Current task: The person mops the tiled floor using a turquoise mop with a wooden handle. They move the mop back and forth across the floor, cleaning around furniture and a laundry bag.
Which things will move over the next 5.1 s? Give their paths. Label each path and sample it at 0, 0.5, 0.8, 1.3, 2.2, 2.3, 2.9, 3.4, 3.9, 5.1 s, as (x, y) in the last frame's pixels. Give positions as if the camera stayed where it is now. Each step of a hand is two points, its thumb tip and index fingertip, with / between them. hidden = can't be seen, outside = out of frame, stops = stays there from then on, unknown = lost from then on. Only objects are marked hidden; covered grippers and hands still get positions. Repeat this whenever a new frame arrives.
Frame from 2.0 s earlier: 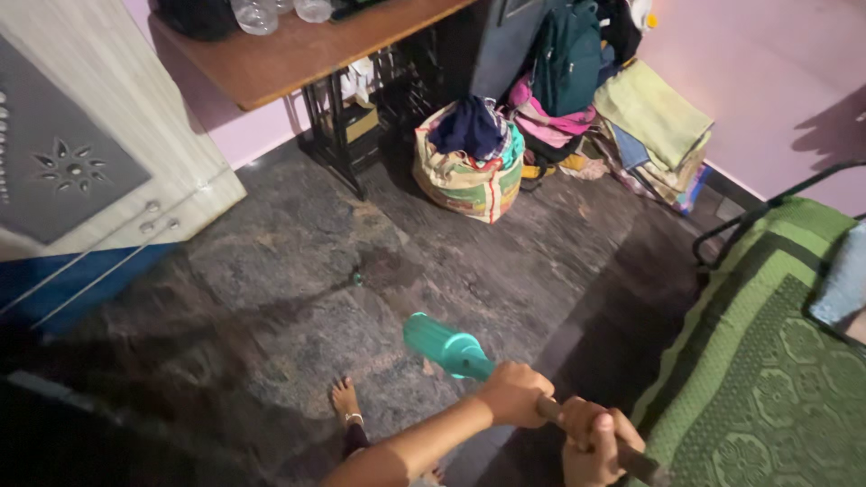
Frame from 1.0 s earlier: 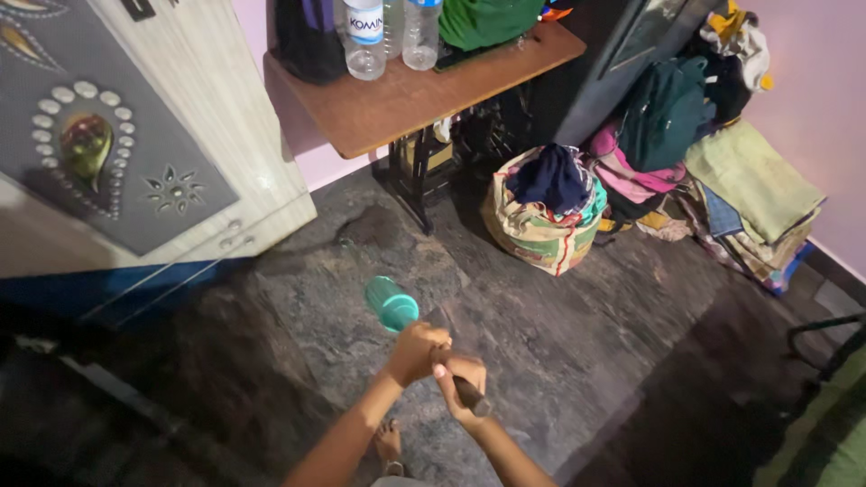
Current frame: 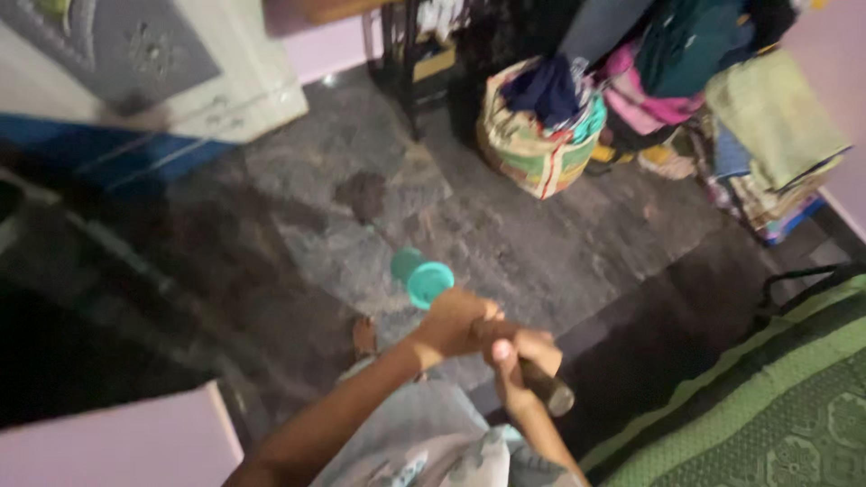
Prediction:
turquoise mop with wooden handle: (424, 277) (342, 220) (311, 165) (312, 162) (347, 326) (339, 314) (277, 237) (194, 250) (279, 286) (161, 306)
left hand: (502, 330)/(485, 326) (416, 262)/(412, 255) (374, 214)/(370, 209) (378, 202)/(371, 201) (456, 348)/(455, 342) (452, 328)/(444, 330) (375, 251)/(370, 250) (283, 267)/(274, 270) (390, 294)/(378, 300) (266, 312)/(255, 311)
right hand: (497, 346)/(491, 351) (389, 274)/(403, 279) (340, 201)/(356, 215) (346, 191)/(364, 208) (491, 343)/(490, 369) (476, 334)/(476, 357) (376, 241)/(384, 262) (249, 277)/(271, 291) (372, 297)/(385, 322) (234, 332)/(244, 337)

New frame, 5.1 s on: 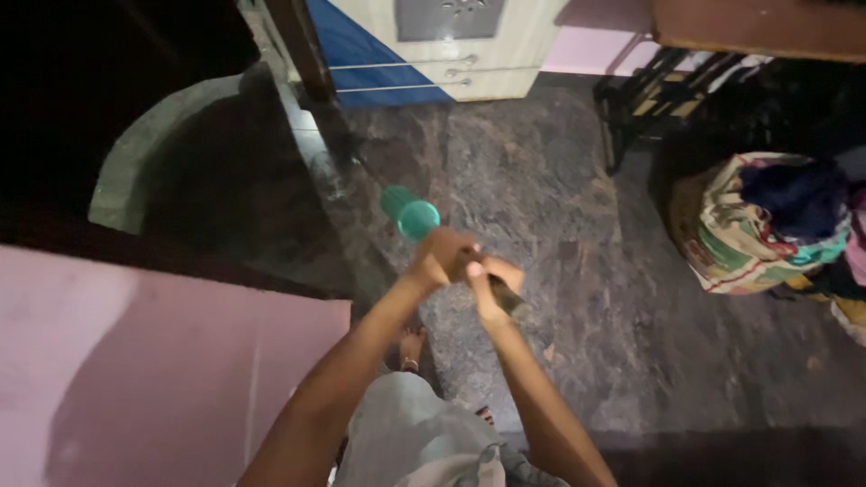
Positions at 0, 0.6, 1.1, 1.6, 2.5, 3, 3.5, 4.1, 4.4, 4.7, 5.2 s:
turquoise mop with wooden handle: (411, 214) (455, 250) (561, 277) (517, 234) (462, 174) (614, 262) (642, 304) (623, 136) (600, 95) (606, 117) (620, 228)
left hand: (483, 257)/(471, 251) (533, 304)/(526, 296) (688, 337)/(685, 326) (631, 268)/(620, 265) (544, 199)/(543, 191) (703, 332)/(664, 330) (692, 390)/(662, 384) (636, 198)/(614, 199) (613, 151)/(591, 153) (619, 179)/(595, 184) (621, 325)/(602, 293)
right hand: (471, 264)/(471, 271) (529, 329)/(541, 345) outside/(829, 356) (741, 239)/(726, 254) (589, 158)/(589, 183) (815, 381)/(772, 402) (786, 477)/(743, 462) (629, 195)/(632, 217) (596, 142)/(602, 161) (595, 172)/(604, 199) (650, 301)/(646, 332)

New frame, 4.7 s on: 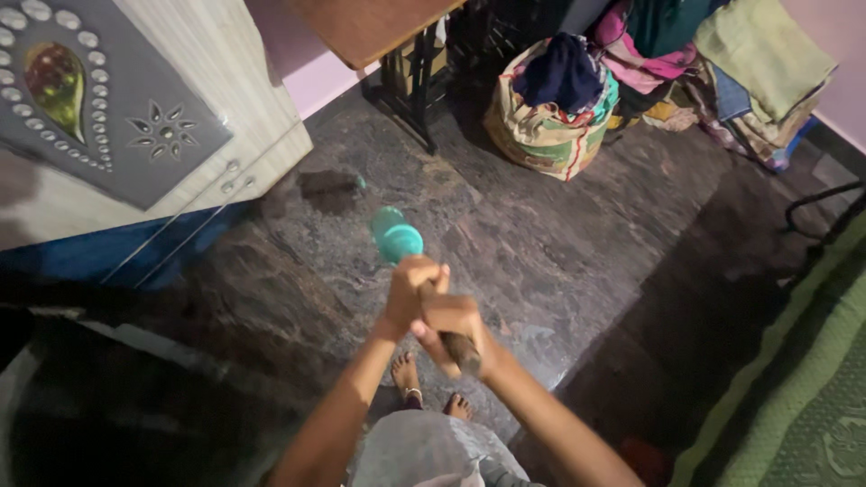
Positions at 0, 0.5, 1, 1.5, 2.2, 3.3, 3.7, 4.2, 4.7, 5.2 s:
turquoise mop with wooden handle: (396, 237) (472, 375) (468, 353) (391, 194) (386, 159) (417, 399) (396, 262) (382, 149) (387, 215) (413, 384)
left hand: (449, 271)/(431, 287) (533, 441)/(500, 413) (513, 400)/(489, 392) (421, 249)/(399, 254) (417, 226)/(400, 229) (451, 460)/(428, 446) (427, 333)/(399, 334) (394, 219)/(372, 218) (423, 286)/(396, 285) (445, 469)/(417, 453)
right hand: (416, 325)/(443, 338) (536, 486)/outside (498, 464)/(517, 472) (361, 288)/(390, 298) (370, 247)/(388, 256) outside (364, 378)/(387, 391) (325, 231)/(346, 243) (360, 303)/(382, 324) outside

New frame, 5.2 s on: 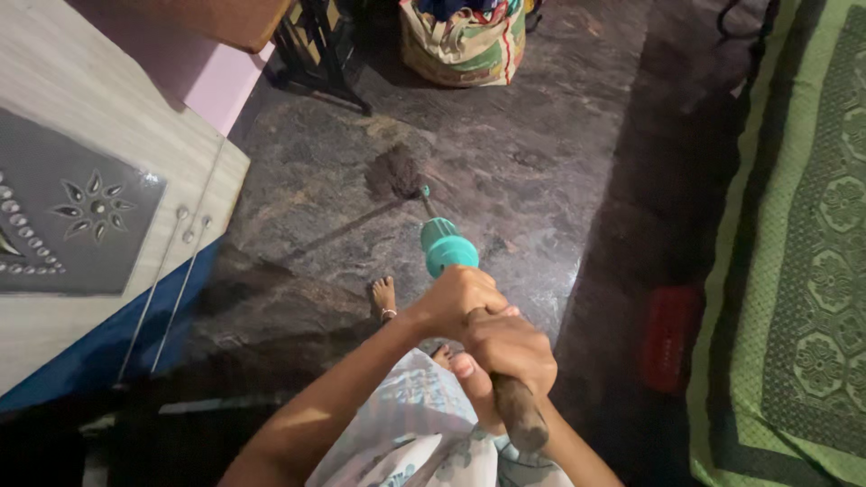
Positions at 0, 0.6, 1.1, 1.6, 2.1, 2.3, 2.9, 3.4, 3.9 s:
turquoise mop with wooden handle: (448, 249) (434, 144) (412, 40) (451, 174) (505, 253) (505, 228) (511, 102) (528, 78) (588, 159)
left hand: (517, 315)/(487, 317) (480, 213)/(456, 218) (443, 115)/(427, 119) (512, 259)/(482, 252) (553, 337)/(529, 333) (538, 309)/(513, 304) (529, 176)/(512, 176) (556, 162)/(533, 161) (577, 265)/(579, 252)
right hand: (454, 355)/(484, 380) (434, 213)/(447, 234) (401, 93)/(412, 114) (504, 238)/(492, 268) (535, 345)/(538, 377) (515, 307)/(519, 337) (501, 149)/(504, 172) (539, 125)/(534, 148) (634, 206)/(635, 239)

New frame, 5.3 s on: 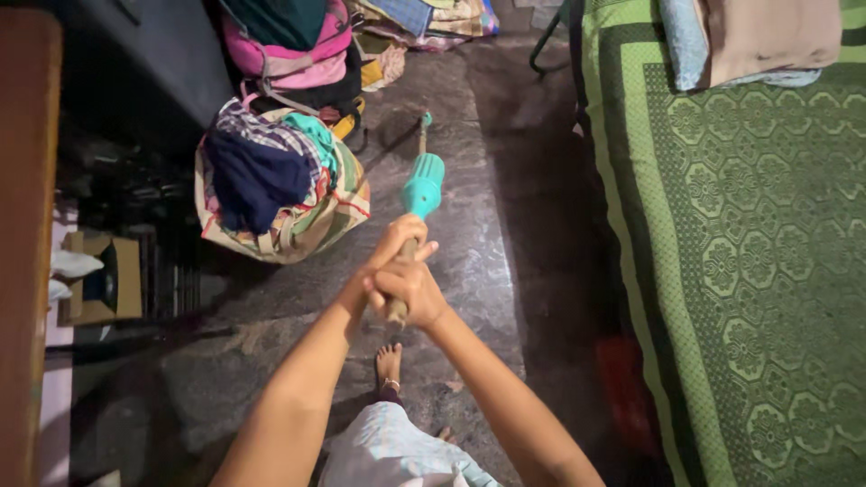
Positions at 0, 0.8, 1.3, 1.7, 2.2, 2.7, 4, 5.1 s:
turquoise mop with wooden handle: (424, 187) (498, 347) (476, 263) (468, 129) (469, 116) (499, 305) (517, 117) (533, 432)
left hand: (438, 245)/(420, 240) (529, 422)/(499, 412) (485, 341)/(462, 333) (469, 208)/(446, 202) (468, 198)/(449, 193) (511, 403)/(480, 375) (514, 193)/(496, 183) outside
right hand: (371, 287)/(386, 291) outside (433, 394)/(465, 410) (412, 221)/(435, 235) (422, 206)/(442, 221) (461, 479)/outside (485, 176)/(498, 201) outside

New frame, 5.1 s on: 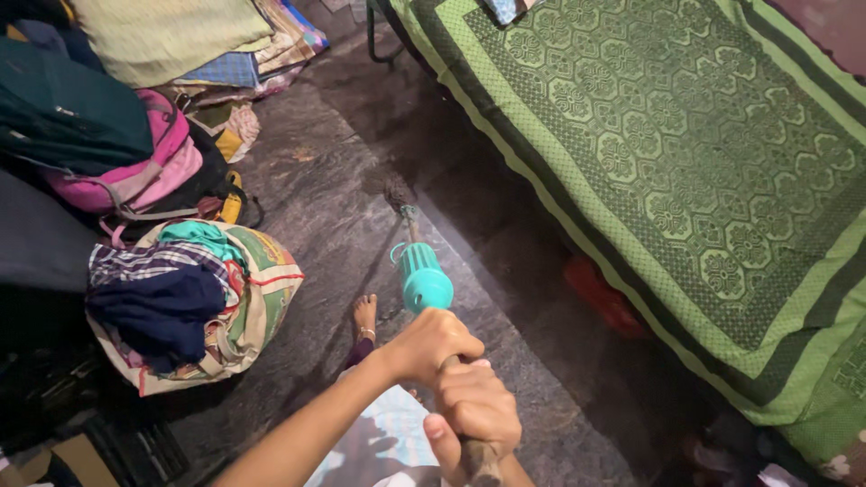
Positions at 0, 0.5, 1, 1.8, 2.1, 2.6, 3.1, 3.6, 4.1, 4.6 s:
turquoise mop with wooden handle: (425, 280) (411, 166) (400, 82) (437, 309) (435, 322) (440, 202) (457, 179) (447, 366) (427, 432) (432, 276)
left hand: (480, 369)/(455, 359) (462, 245)/(443, 244) (436, 146)/(419, 146) (492, 403)/(461, 390) (474, 410)/(449, 396) (460, 276)/(443, 272) (485, 246)/(466, 242) (484, 458)/(464, 442) outside (445, 366)/(429, 356)
right hand: (428, 413)/(462, 434) (417, 233)/(434, 260) (394, 129)/(404, 146) (432, 430)/(448, 460) (417, 440)/(438, 473) (408, 270)/(424, 294) (444, 232)/(455, 250) outside outside (369, 380)/(396, 403)

